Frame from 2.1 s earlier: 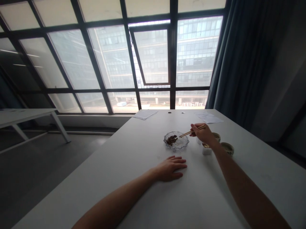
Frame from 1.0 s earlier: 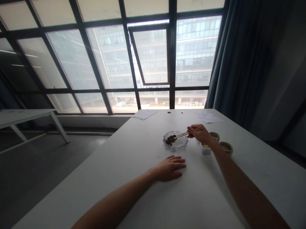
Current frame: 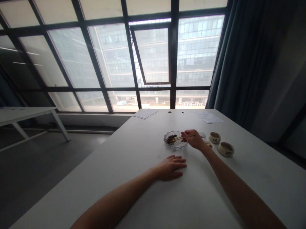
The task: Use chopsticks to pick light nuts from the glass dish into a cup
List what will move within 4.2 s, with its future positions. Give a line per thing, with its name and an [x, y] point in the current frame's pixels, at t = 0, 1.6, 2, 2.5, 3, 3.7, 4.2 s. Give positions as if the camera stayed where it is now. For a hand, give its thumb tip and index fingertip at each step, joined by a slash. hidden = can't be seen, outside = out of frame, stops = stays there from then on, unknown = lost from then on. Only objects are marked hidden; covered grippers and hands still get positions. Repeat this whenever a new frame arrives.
pair of wooden chopsticks: [182, 137] [215, 127] [213, 127] [189, 135] [185, 137] [187, 135] [189, 136]
right hand: [179, 133]/[182, 139] [211, 119]/[211, 125] [209, 121]/[210, 126] [186, 130]/[188, 134] [182, 135]/[184, 138] [185, 130]/[187, 136] [186, 131]/[189, 137]

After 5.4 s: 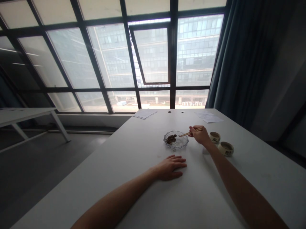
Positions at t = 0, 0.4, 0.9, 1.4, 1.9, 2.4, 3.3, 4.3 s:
pair of wooden chopsticks: [190, 133] [214, 125] [205, 125] [183, 136] [183, 135] [204, 127] [205, 127] [184, 136]
right hand: [187, 126]/[191, 132] [209, 118]/[211, 124] [201, 119]/[203, 124] [179, 134]/[182, 139] [181, 131]/[182, 137] [200, 120]/[202, 125] [200, 121]/[201, 125] [182, 129]/[183, 135]

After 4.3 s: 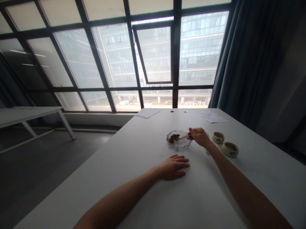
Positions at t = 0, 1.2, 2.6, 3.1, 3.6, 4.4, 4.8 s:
pair of wooden chopsticks: [189, 135] hidden [197, 130] [204, 128] [211, 126] [189, 136] [192, 134]

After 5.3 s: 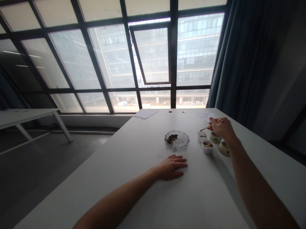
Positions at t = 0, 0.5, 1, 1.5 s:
pair of wooden chopsticks: [212, 125] [206, 125] [181, 140] [184, 135]
right hand: [208, 118]/[209, 125] [202, 119]/[203, 124] [177, 139]/[178, 143] [182, 130]/[183, 136]

